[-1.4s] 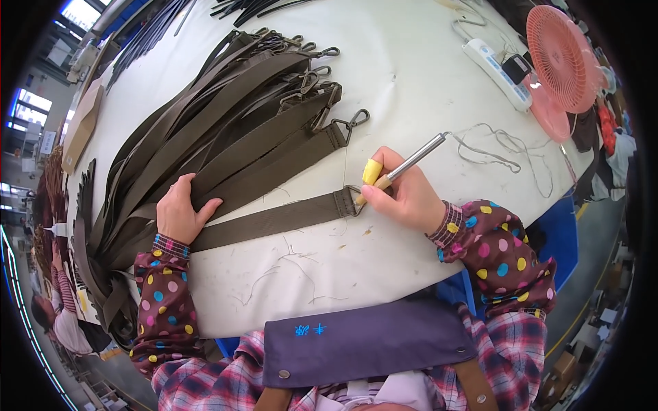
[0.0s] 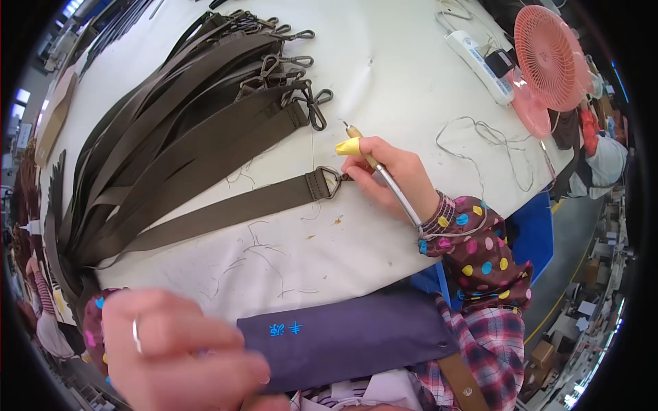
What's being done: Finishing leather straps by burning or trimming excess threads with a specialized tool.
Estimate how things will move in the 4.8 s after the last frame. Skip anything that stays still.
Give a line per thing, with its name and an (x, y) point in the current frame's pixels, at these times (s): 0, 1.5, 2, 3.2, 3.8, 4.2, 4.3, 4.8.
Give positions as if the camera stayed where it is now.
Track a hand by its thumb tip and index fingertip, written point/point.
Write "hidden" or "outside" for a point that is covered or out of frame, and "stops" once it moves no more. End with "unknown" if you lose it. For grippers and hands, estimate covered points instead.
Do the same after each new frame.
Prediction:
silver thread-burning pen: (385, 175) (391, 172) (373, 161) (380, 151) (381, 152) (377, 156) stops
olive strap with metal clip: (252, 204) (271, 211) (302, 195) (295, 195) (301, 192) (284, 209) stops
left hand: (251, 350)/(271, 341) (299, 193)/(293, 174) (302, 198)/(293, 188) (307, 204)/(298, 191) (301, 206)/(304, 189) (310, 196)/(310, 187) stops
right hand: (357, 168)/(353, 151) (351, 168)/(345, 157) (329, 184)/(341, 170) (340, 166)/(348, 160) (339, 171)/(348, 164) (333, 178)/(344, 168) stops

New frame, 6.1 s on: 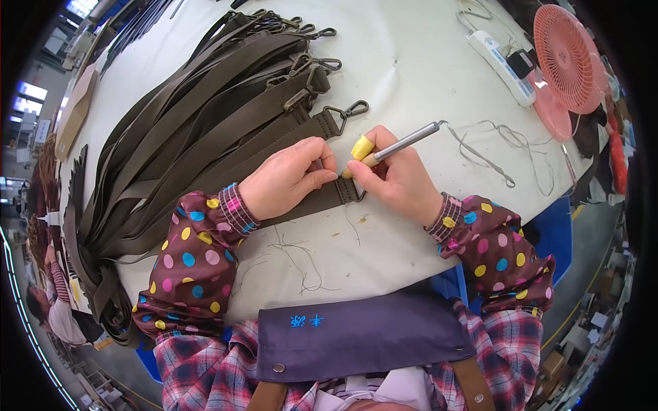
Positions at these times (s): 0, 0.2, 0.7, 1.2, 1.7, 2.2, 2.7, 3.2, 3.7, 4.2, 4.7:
silver thread-burning pen: (393, 149) (398, 147) (405, 145) (396, 149) (395, 148) (397, 147) (395, 147) (421, 122) (383, 137) (390, 111) (380, 107)
olive strap with metal clip: (306, 204) (308, 203) (314, 204) (309, 203) (308, 204) (309, 203) (310, 202) (282, 243) stops
olive strap with metal clip: (267, 152) (267, 152) (267, 152) (267, 152) (267, 152) (267, 152) (267, 152) (267, 152) (306, 162) (318, 187) (314, 188)
left hand: (330, 178)/(324, 171) (333, 176)/(325, 168) (337, 174)/(328, 167) (336, 168)/(321, 164) (337, 167)/(322, 163) (338, 165)/(325, 162) (338, 165)/(325, 162) (319, 192)/(321, 165) (296, 180)/(290, 158) (305, 193)/(304, 184) unknown
right hand: (350, 166)/(363, 157) (358, 159)/(369, 152) (362, 158)/(372, 152) (354, 163)/(366, 155) (355, 163)/(367, 153) (356, 162)/(369, 153) (356, 163)/(368, 154) (376, 124)/(379, 122) (364, 128)/(359, 111) (347, 120)/(340, 118) (339, 115)/(335, 131)

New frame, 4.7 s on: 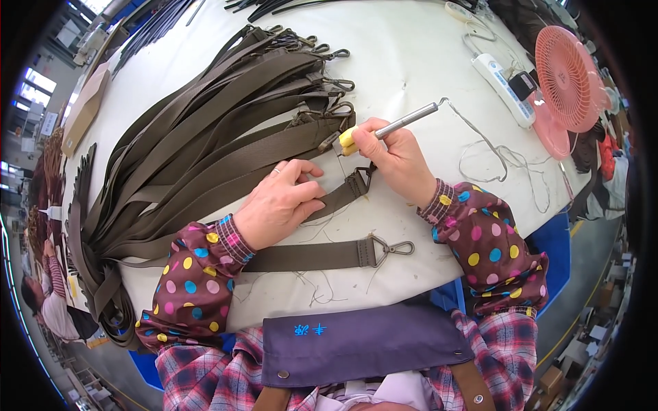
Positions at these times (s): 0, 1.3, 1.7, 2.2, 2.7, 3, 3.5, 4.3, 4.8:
silver thread-burning pen: (391, 127) (391, 211) (391, 207) (400, 207) (393, 181) (416, 177) (404, 152) stops
olive strap with metal clip: (333, 199) (268, 213) (274, 218) (295, 214) (322, 191) (345, 179) stops
right hand: (354, 134)/(348, 149) (374, 214)/(372, 205) (371, 211)/(372, 200) (380, 211)/(382, 196) (374, 183)/(374, 170) (378, 167)/(378, 158) (360, 170)/(378, 161) stops

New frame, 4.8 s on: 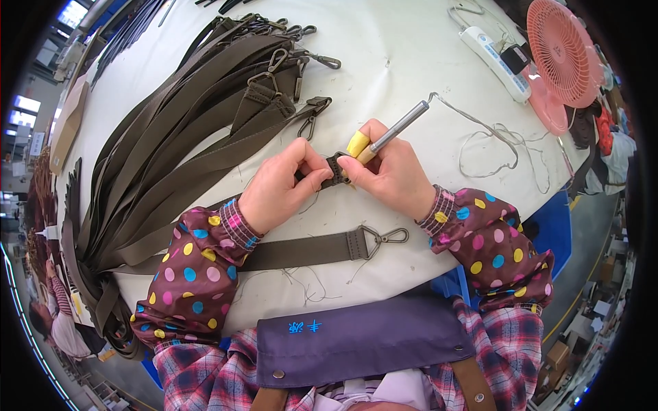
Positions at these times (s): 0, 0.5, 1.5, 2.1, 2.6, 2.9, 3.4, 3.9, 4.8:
olive strap with metal clip: (331, 173) (329, 172) (290, 193) (289, 194) (293, 194) (301, 192) stops
left hand: (325, 175)/(315, 170) (317, 185)/(314, 173) (331, 176)/(332, 166) (331, 173)/(330, 162) (327, 170)/(322, 162) (323, 162)/(316, 158) (323, 159)/(318, 154) unknown

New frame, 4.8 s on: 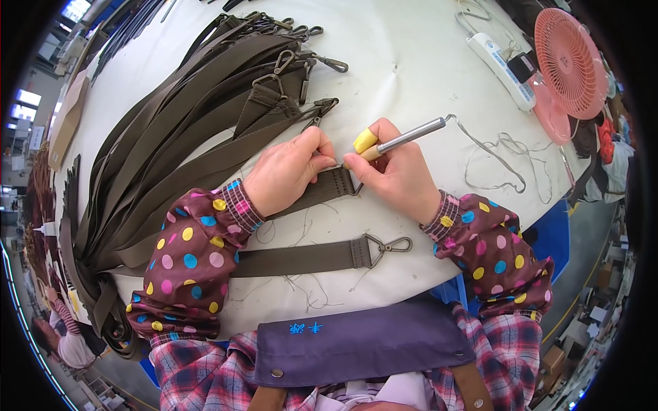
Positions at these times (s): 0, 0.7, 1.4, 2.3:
left hand: (330, 160)/(321, 156) (322, 180)/(315, 165) (323, 178)/(312, 173) (325, 173)/(313, 169)

